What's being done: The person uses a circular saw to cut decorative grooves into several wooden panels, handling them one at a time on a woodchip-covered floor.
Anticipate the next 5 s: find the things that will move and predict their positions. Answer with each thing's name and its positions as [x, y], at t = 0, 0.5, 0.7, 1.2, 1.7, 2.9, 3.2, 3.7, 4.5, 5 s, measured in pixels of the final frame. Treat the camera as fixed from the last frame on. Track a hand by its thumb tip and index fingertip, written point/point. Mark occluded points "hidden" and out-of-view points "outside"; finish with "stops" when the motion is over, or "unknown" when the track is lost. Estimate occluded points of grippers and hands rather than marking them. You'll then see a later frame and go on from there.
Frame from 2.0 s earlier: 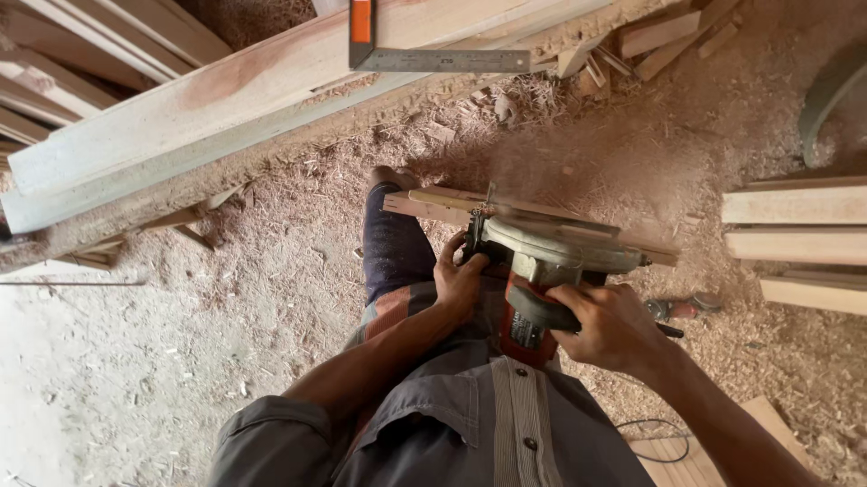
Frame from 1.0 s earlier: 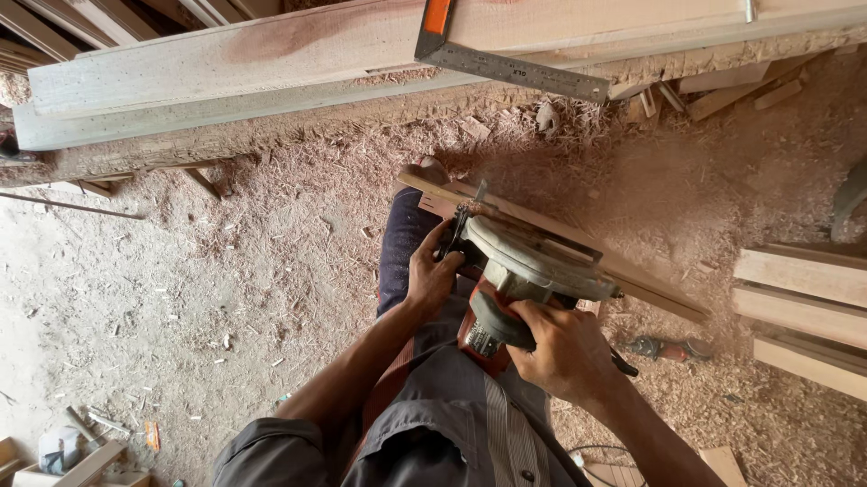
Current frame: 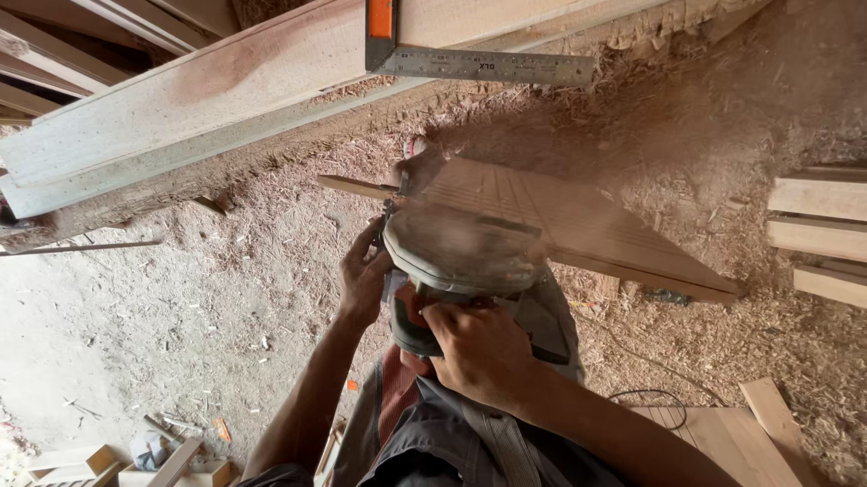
red and grey circular saw: [458, 264] [432, 257] [396, 251] [538, 305] [756, 466] outside outside outside [669, 416] [609, 389]
large wooden panel with crossed grooves: [558, 223] [558, 223] [558, 223] [546, 226] [548, 235] [517, 289] [459, 296] [417, 241] [439, 270] [431, 264]
left hand: [393, 245]/[380, 220] [369, 242]/[361, 217] [342, 233]/[339, 213] [395, 236]/[401, 218] [455, 246]/[394, 218] [503, 341]/[484, 348] [467, 350]/[456, 357] [457, 256]/[417, 255] [487, 312]/[449, 297] [534, 368]/[498, 322]
right hand: [407, 355]/[435, 328] [397, 353]/[403, 315] [351, 338]/[361, 301] [525, 384]/[533, 338] outside outside outside/[846, 480] outside/[840, 486] [680, 476]/[684, 452] [608, 472]/[599, 436]

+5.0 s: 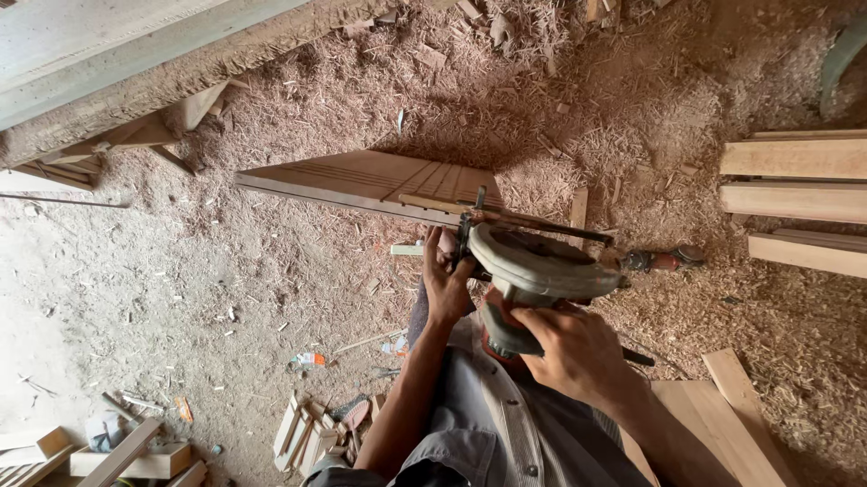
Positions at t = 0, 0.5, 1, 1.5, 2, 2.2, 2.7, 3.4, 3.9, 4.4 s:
red and grey circular saw: [532, 273] [522, 274] [501, 267] [466, 265] [442, 261] [432, 257] [401, 240] [387, 226] [363, 217] [371, 230]
left hand: [466, 263]/[435, 225] [459, 262]/[435, 229] [438, 257]/[408, 228] [406, 262]/[370, 220] [387, 249]/[368, 216] [380, 244]/[370, 216] [355, 245]/[325, 212] [341, 227]/[327, 195] [323, 216]/[313, 192] [326, 220]/[317, 190]
right hand: [526, 345]/[516, 307] [522, 348]/[513, 317] [489, 344]/[490, 307] [452, 340]/[456, 308] [427, 339]/[428, 300] [410, 334]/[420, 300] [368, 334]/[383, 290] [346, 318]/[366, 279] [320, 307]/[343, 271] [345, 281]/[350, 260]

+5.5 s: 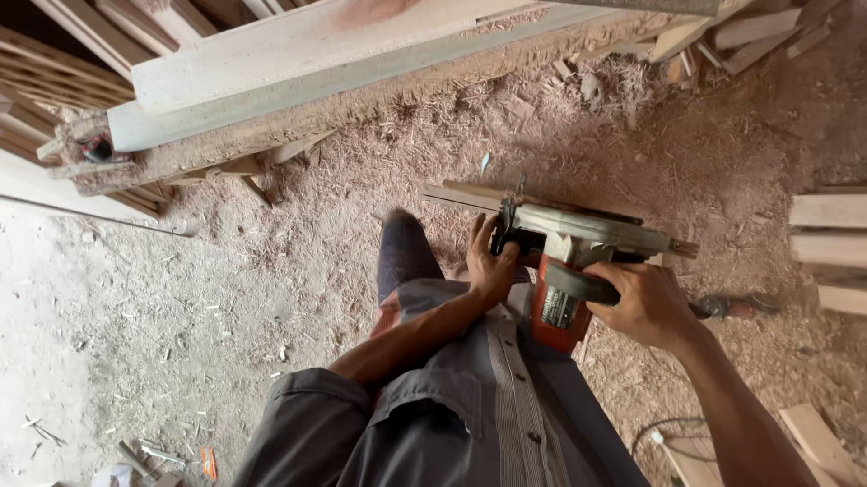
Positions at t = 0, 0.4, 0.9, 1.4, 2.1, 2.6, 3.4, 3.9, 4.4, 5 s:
red and grey circular saw: [572, 257] [570, 246] [528, 234] [484, 221] [440, 205] [452, 153] [677, 389] [663, 389] [610, 370] [585, 370]
large wooden panel with crossed grooves: [555, 212] [555, 212] [555, 212] [555, 212] [555, 212] [555, 212] [563, 192] [497, 198] [334, 197] [312, 143]
left hand: [510, 248]/[496, 217] [508, 236]/[493, 208] [469, 227]/[456, 198] [423, 221]/[410, 195] [385, 207]/[375, 189] [332, 175]/[342, 164] [520, 203]/[517, 176] [458, 204]/[459, 193] [319, 202]/[320, 200] [347, 178]/[332, 142]
right hand: [592, 309]/[588, 282] [588, 292]/[583, 266] [541, 281]/[539, 260] [477, 271]/[476, 249] [408, 251]/[421, 222] [429, 210]/[431, 176] [638, 402]/[669, 394] [627, 402]/[656, 397] [580, 393]/[605, 373] [562, 380]/[585, 361]

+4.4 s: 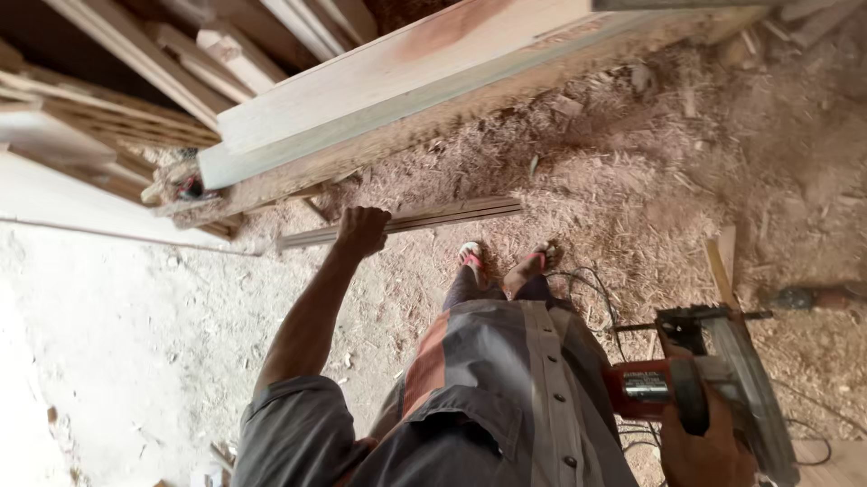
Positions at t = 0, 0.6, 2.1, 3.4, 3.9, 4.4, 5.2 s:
red and grey circular saw: [704, 386] [673, 383] outside hidden hidden hidden outside
large wooden panel with crossed grooves: [401, 221] [383, 171] [399, 170] stops
smaller grooved wooden panel: [826, 467] [826, 467] [826, 467] outside outside outside [706, 249]
left hand: [386, 226]/[386, 223] [411, 202]/[396, 169] outside outside outside outside [711, 274]/[690, 259]
right hand: [673, 409]/[700, 388] [649, 394]/[673, 374] outside unknown

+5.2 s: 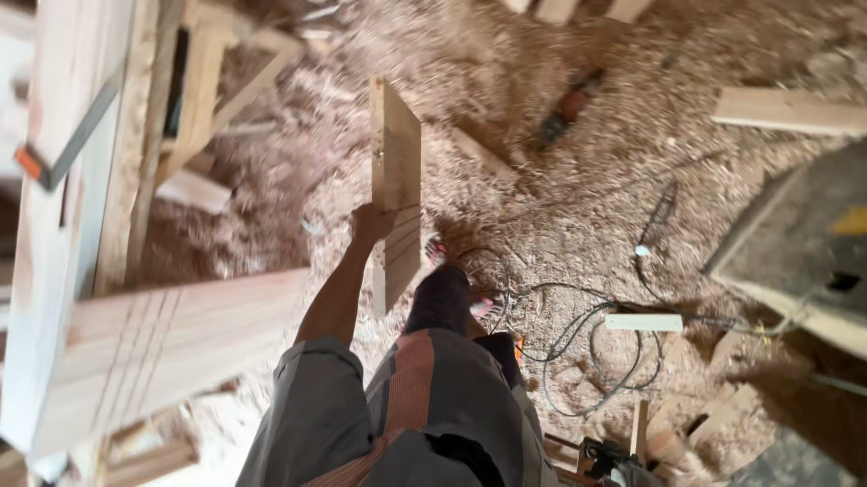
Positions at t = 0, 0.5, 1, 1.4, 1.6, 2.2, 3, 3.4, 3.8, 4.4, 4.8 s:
red and grey circular saw: [612, 467] [549, 332] [511, 187] [453, 87] [423, 87] [464, 86] [390, 116] [401, 131] [403, 130] [390, 136] [381, 147]
smaller grooved wooden panel: [397, 189] [317, 197] [330, 212] [332, 209] [319, 204] [318, 196] [329, 208] stops
left hand: [394, 210]/[382, 211] [320, 228]/[311, 228] [332, 223]/[322, 217] [347, 221]/[328, 213] [339, 207]/[310, 210] [304, 249]/[288, 220] [352, 199]/[338, 224] [393, 173]/[378, 179] [384, 173]/[369, 172] [378, 176]/[364, 175] [368, 184]/[342, 198]
right hand: [615, 441]/[642, 418] [536, 322]/[550, 284] [488, 195]/[488, 155] [466, 122]/[456, 87] [444, 114]/[430, 86] [472, 99]/[458, 74] [416, 134]/[389, 128] [412, 148]/[381, 145] [426, 146]/[406, 141] [407, 152]/[392, 143] [398, 167]/[387, 155]

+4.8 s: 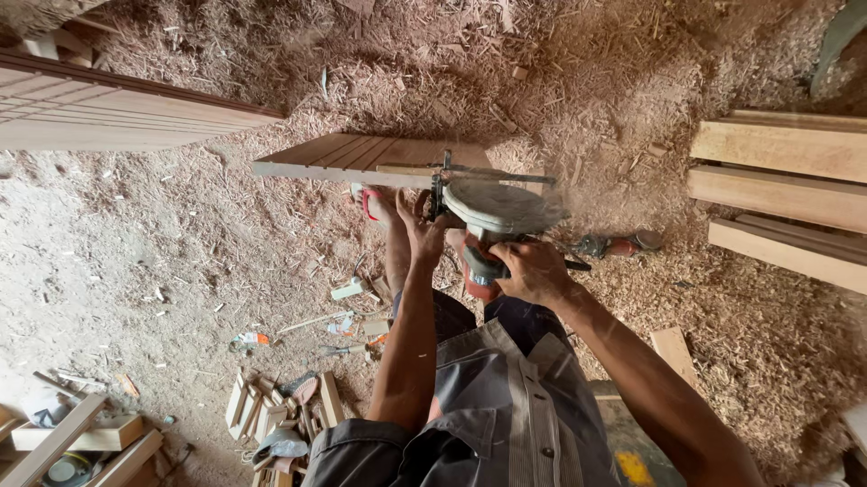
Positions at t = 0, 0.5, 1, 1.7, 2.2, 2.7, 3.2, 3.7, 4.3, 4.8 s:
red and grey circular saw: [493, 219] [474, 215] [451, 215] [415, 212] [391, 210] [364, 210] [343, 205] [325, 203] [323, 202] [312, 198]
left hand: [444, 219]/[405, 188] [421, 220]/[394, 183] [399, 220]/[356, 188] [368, 214]/[349, 184] [345, 213]/[319, 181] [321, 213]/[292, 183] [296, 207]/[269, 175] [281, 205]/[259, 174] [279, 201]/[255, 165] [274, 197]/[260, 164]
right hand: [491, 275]/[494, 248] [474, 272]/[470, 246] [446, 270]/[444, 248] [412, 271]/[406, 249] [379, 264]/[379, 247] [350, 266]/[348, 246] [331, 264]/[328, 244] [311, 258]/[309, 239] [318, 255]/[307, 231] [299, 248]/[290, 228]

